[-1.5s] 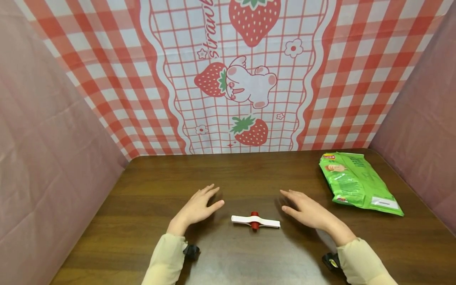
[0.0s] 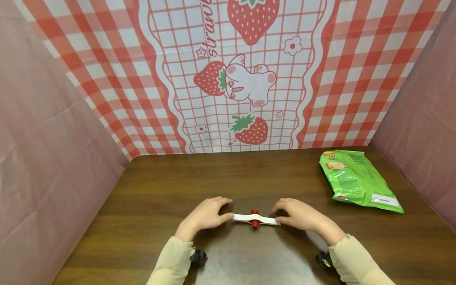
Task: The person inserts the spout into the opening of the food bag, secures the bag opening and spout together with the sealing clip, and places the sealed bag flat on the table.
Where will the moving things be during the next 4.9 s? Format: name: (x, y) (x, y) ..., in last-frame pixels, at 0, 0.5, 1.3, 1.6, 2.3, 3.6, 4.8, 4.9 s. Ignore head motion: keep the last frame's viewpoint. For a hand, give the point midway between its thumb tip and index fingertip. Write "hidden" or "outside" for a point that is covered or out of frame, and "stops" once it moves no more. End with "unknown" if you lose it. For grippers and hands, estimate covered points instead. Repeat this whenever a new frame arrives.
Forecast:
white sealing clip: (255, 218) (256, 218) (255, 219) (255, 218) (253, 216) (251, 204) (252, 201) (252, 201)
red plastic spout: (255, 219) (256, 219) (255, 220) (255, 219) (252, 213) (249, 199) (251, 195) (251, 195)
left hand: (237, 206) (244, 212) (250, 216) (248, 219) (246, 215) (249, 204) (249, 199) (248, 199)
right hand: (277, 216) (278, 222) (278, 222) (277, 221) (276, 216) (275, 196) (276, 192) (276, 192)

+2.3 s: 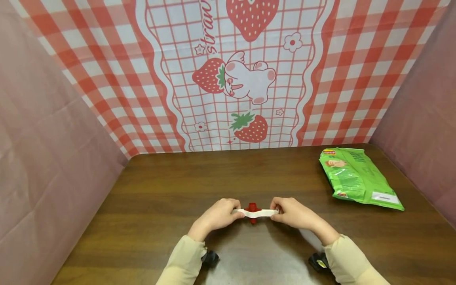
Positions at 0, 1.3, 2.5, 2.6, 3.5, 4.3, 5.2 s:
white sealing clip: (253, 215) (251, 203) (252, 199) (252, 199) (252, 200) (252, 200) (254, 204)
red plastic spout: (252, 211) (249, 197) (251, 194) (251, 194) (251, 193) (252, 194) (253, 197)
left hand: (246, 214) (249, 202) (249, 197) (248, 198) (248, 198) (249, 198) (253, 200)
right hand: (276, 214) (275, 195) (276, 191) (276, 191) (276, 189) (277, 188) (281, 191)

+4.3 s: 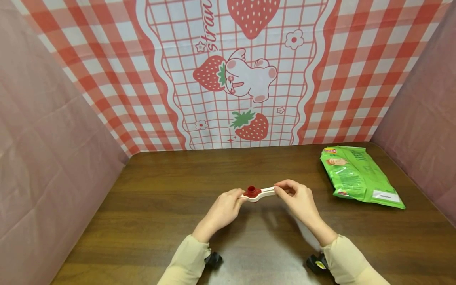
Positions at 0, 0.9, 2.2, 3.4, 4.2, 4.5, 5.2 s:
white sealing clip: (253, 199) (255, 202) (253, 207) (250, 207) (249, 211) (249, 212) (248, 215)
red plastic spout: (252, 192) (254, 196) (250, 200) (247, 199) (246, 201) (246, 203) (246, 206)
right hand: (278, 186) (281, 190) (277, 194) (273, 198) (270, 207) (270, 211) (270, 213)

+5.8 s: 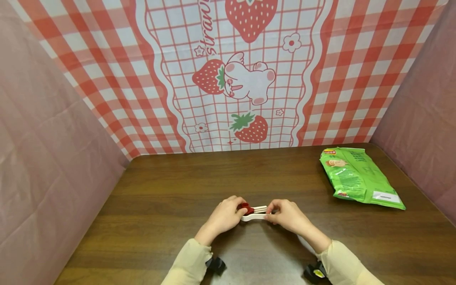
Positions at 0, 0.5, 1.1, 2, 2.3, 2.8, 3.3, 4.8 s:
right hand: (270, 215) (270, 216) (269, 216) (269, 218) (268, 219) (269, 222) (269, 225) (270, 213)

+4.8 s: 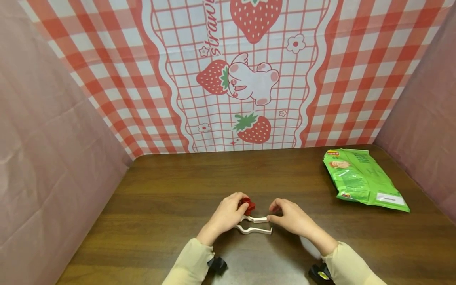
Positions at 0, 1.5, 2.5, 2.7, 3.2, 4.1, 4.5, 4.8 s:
red plastic spout: (247, 206) (248, 206) (250, 206) (252, 206) (255, 208) (257, 202) (257, 198) (256, 196)
left hand: (252, 200) (253, 201) (256, 203) (258, 201) (262, 204) (263, 198) (261, 194) (261, 192)
right hand: (272, 213) (300, 188) (315, 178) (320, 176) (333, 172) (359, 169) (367, 170) (369, 171)

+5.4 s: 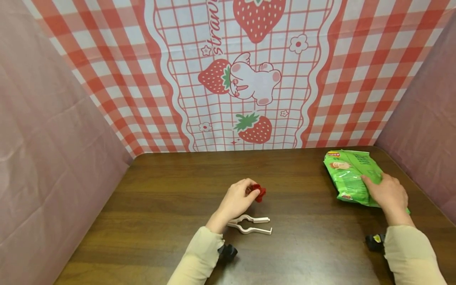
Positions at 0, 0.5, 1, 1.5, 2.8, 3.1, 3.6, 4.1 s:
green chip bag: (363, 180) (363, 179) (363, 179) (363, 180) (362, 180) (360, 181) (355, 182) (349, 181)
right hand: (376, 174) (383, 173) (387, 178) (387, 179) (386, 179) (383, 181) (374, 180) (373, 176)

